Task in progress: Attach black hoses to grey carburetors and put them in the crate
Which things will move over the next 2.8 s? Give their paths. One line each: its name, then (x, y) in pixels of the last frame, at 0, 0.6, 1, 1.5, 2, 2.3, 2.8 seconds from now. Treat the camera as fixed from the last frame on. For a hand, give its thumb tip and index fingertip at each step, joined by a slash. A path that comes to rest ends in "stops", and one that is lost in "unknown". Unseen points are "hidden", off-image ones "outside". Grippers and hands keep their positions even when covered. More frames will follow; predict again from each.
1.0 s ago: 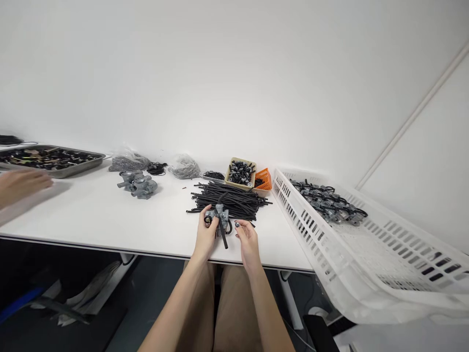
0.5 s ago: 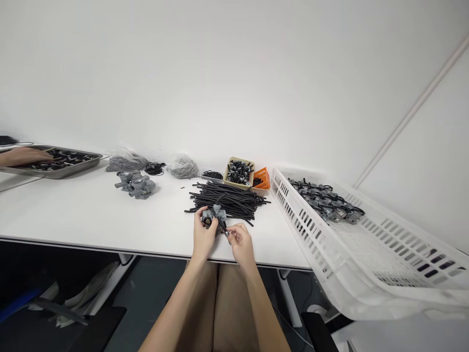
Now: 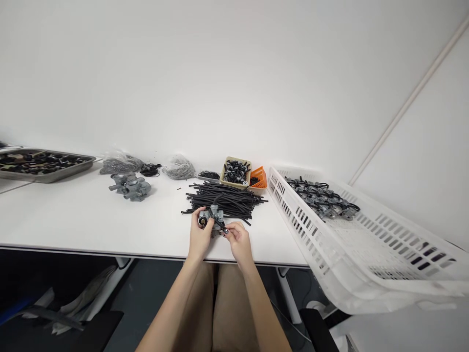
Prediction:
grey carburetor with black hoses: (213, 219) (216, 222) (222, 225) (344, 235) (344, 211) (328, 215) (327, 216)
left hand: (212, 217)/(206, 209) (211, 217)/(209, 209) (214, 215)/(215, 209) (215, 211)/(220, 214) (223, 217)/(225, 218) (225, 219)/(225, 219) (230, 221)/(228, 221)
right hand: (224, 231)/(225, 229) (224, 229)/(229, 217) (215, 238)/(229, 211) (333, 246)/(366, 227) (345, 220)/(344, 202) (332, 228)/(322, 209) (330, 224)/(322, 206)

